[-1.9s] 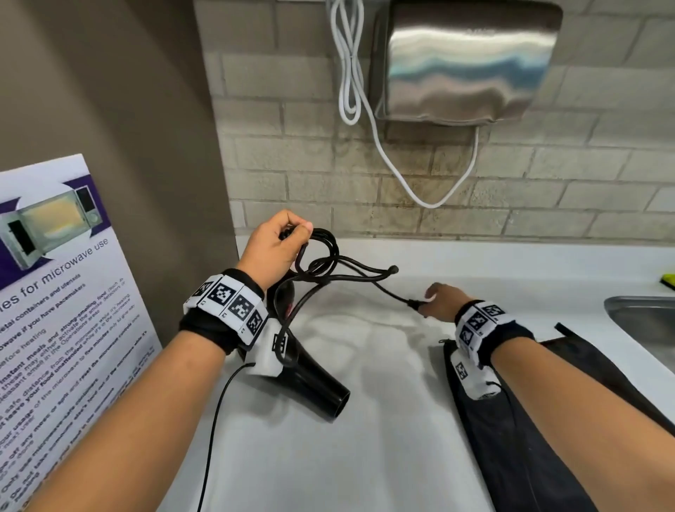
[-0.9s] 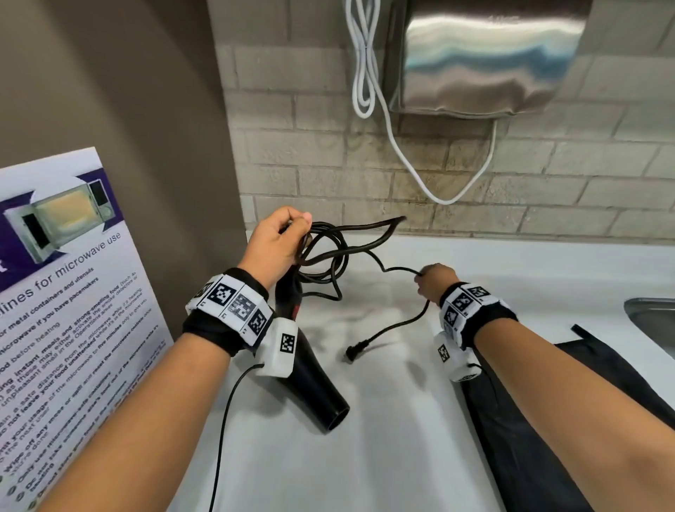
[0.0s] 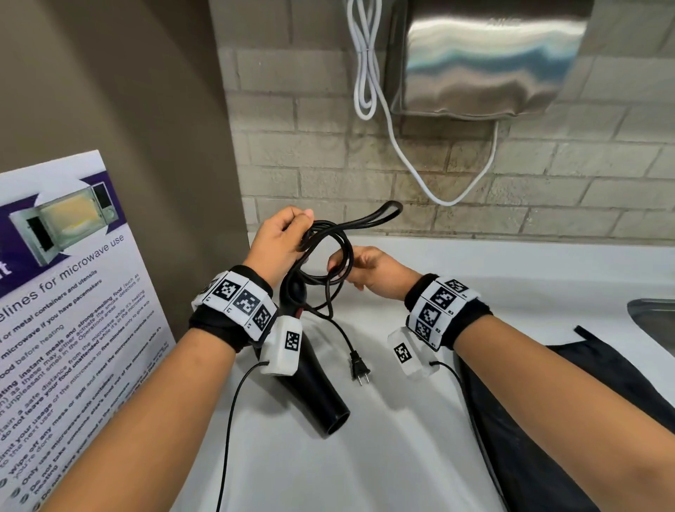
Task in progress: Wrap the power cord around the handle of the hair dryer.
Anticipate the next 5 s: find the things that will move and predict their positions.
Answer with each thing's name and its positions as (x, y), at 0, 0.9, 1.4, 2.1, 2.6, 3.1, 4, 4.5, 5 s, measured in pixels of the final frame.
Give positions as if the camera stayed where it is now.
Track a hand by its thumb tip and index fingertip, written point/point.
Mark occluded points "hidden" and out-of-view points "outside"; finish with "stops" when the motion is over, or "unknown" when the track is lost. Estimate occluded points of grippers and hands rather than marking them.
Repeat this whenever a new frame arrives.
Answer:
left hand: (310, 212)/(310, 228) (333, 227)/(326, 240) (308, 221)/(307, 234) (324, 217)/(318, 232) (308, 235)/(308, 235) (326, 222)/(334, 232) (334, 213)/(328, 232) (338, 225)/(330, 236) (313, 221)/(312, 230)
right hand: (340, 272)/(331, 268) (330, 226)/(331, 228) (422, 279)/(424, 291) (346, 289)/(334, 279) (392, 289)/(385, 289) (339, 217)/(327, 200) (351, 239)/(343, 231) (331, 271)/(339, 228) (347, 247)/(355, 271)

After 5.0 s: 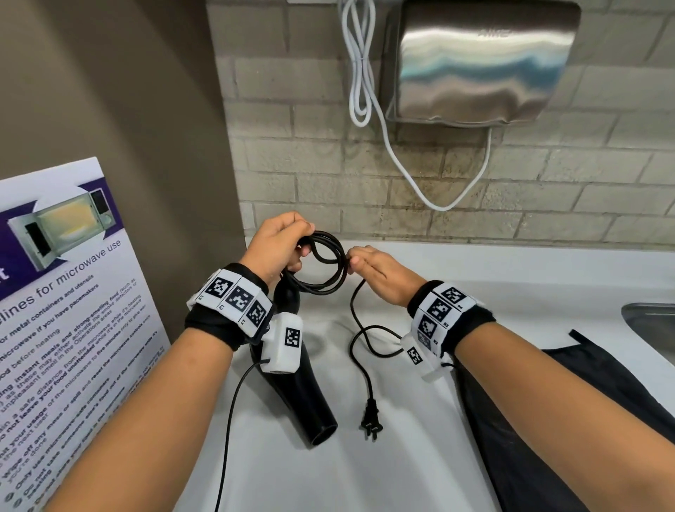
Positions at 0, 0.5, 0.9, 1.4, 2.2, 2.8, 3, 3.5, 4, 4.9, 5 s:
black hair dryer with power cord: (301, 363) (298, 359) (300, 358) (309, 366) (306, 363) (307, 375) (309, 378) (305, 379) (309, 379) (308, 369) (309, 373)
left hand: (308, 227)/(307, 235) (338, 241)/(348, 230) (346, 245)/(353, 249) (317, 223)/(330, 211) (329, 225)/(335, 237) (339, 225)/(336, 237) (342, 228)/(341, 239) (337, 223)/(336, 241) (340, 227)/(340, 243) (330, 224)/(334, 234) (335, 232)/(342, 237)
right hand: (341, 252)/(350, 275) (352, 213)/(350, 216) (340, 209)/(335, 208) (351, 231)/(343, 234) (342, 233)/(333, 250) (358, 278)/(359, 269) (361, 357)/(347, 359) (356, 328)/(351, 326) (354, 257)/(360, 260) (361, 234)/(352, 244) (357, 227)/(347, 238)

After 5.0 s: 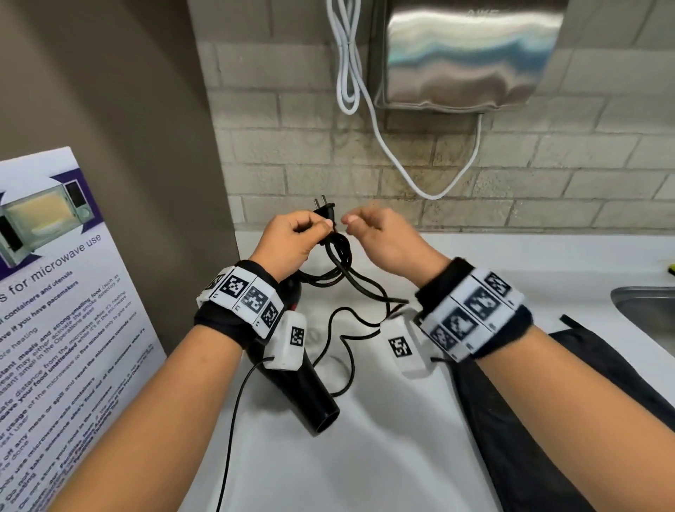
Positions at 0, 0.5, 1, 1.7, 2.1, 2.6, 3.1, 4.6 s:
left hand: (325, 222)/(332, 227) (337, 231)/(340, 231) (330, 222)/(328, 240) (309, 214)/(305, 232) (317, 215)/(315, 235) (312, 211)/(307, 234) (303, 207)/(307, 230) (313, 211)/(316, 226)
right hand: (346, 216)/(337, 228) (344, 219)/(330, 216) (388, 209)/(387, 203) (399, 302)/(404, 295) (341, 261)/(329, 257) (410, 233)/(399, 232) (371, 266)/(351, 243) (351, 280)/(319, 254)

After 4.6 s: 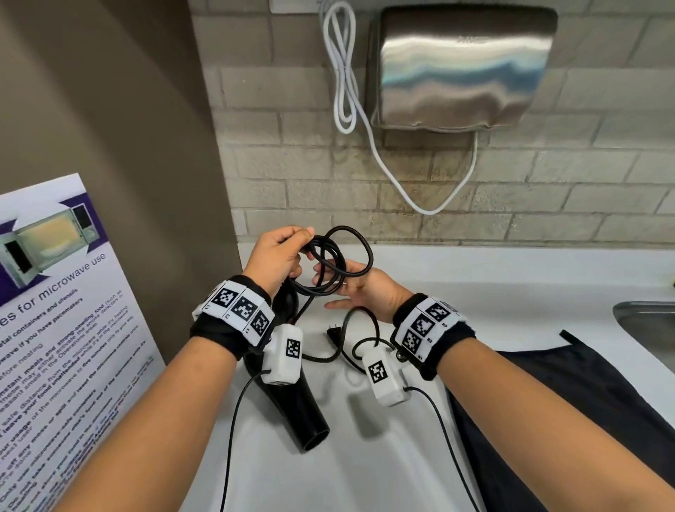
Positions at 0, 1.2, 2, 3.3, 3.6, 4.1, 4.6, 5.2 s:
black hair dryer with power cord: (295, 384) (291, 382) (287, 360) (300, 375) (301, 378) (299, 377) (302, 375) (304, 372)
left hand: (308, 229)/(310, 243) (300, 232)/(302, 244) (319, 250)/(327, 237) (312, 235)/(316, 239) (316, 236)/(320, 238) (312, 234)/(319, 238) (312, 229)/(319, 247) (321, 237)/(325, 233)
right hand: (344, 296)/(314, 270) (367, 291)/(347, 268) (329, 219)/(320, 226) (324, 262)/(326, 287) (366, 309)/(368, 313) (363, 318)/(356, 309) (351, 267)/(362, 287) (325, 253)/(342, 264)

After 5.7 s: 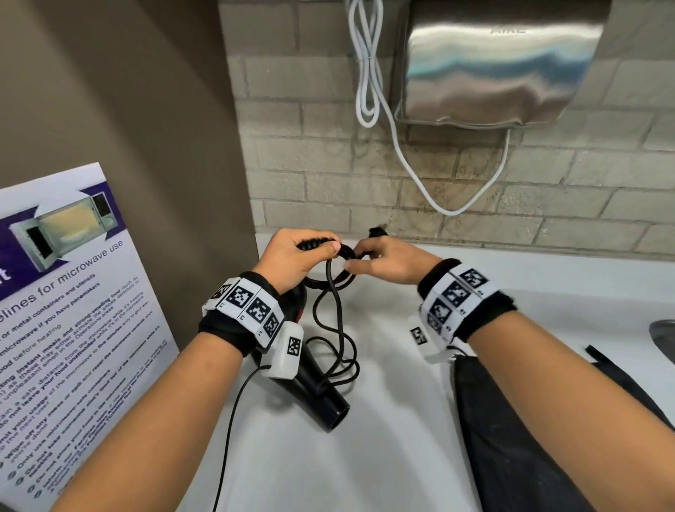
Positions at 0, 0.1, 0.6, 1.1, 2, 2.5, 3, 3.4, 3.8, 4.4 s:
black hair dryer with power cord: (304, 364) (305, 365) (306, 371) (312, 374) (312, 373) (310, 373) (305, 369) (298, 380) stops
left hand: (334, 244)/(340, 235) (331, 242)/(336, 234) (315, 237)/(325, 233) (319, 230)/(329, 231) (322, 224)/(333, 232) (319, 224)/(330, 234) (317, 233)/(327, 238) (311, 232)/(320, 239) (322, 231)/(327, 241) (302, 225)/(307, 243)
right hand: (345, 263)/(352, 265) (375, 255)/(378, 258) (422, 281)/(424, 283) (355, 254)/(346, 265) (408, 306)/(409, 306) (342, 280)/(335, 288) (407, 270)/(403, 270) (384, 289)/(361, 250) (336, 291)/(331, 290) (410, 310)/(403, 292)

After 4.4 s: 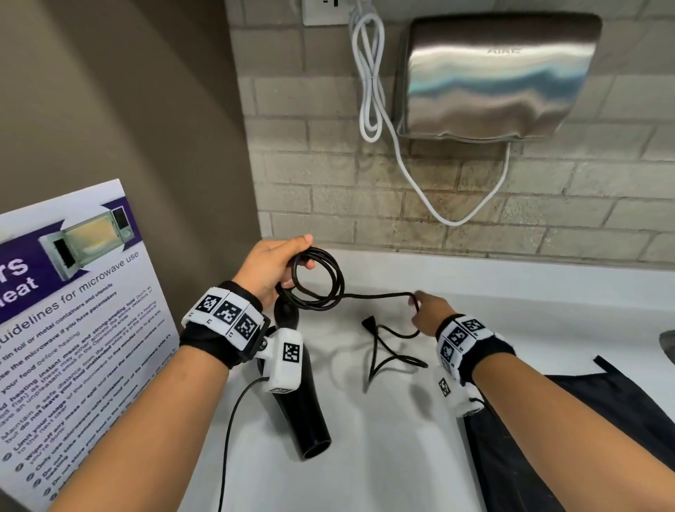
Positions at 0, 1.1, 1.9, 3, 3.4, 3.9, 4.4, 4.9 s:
black hair dryer with power cord: (301, 389) (303, 390) (309, 379) (314, 384) (318, 389) (315, 384) (318, 381) (325, 376)
left hand: (308, 236)/(313, 253) (319, 248)/(327, 249) (325, 241)/(335, 243) (337, 246)/(337, 239) (347, 245)/(347, 240) (339, 239)/(341, 234) (341, 234)/(344, 235) (350, 246)/(352, 234)
right hand: (415, 319)/(407, 301) (350, 273)/(355, 287) (342, 227)/(339, 242) (389, 296)/(381, 302) (397, 349)/(393, 341) (392, 276)/(381, 270) (372, 284)/(374, 303) (359, 262)/(360, 259)

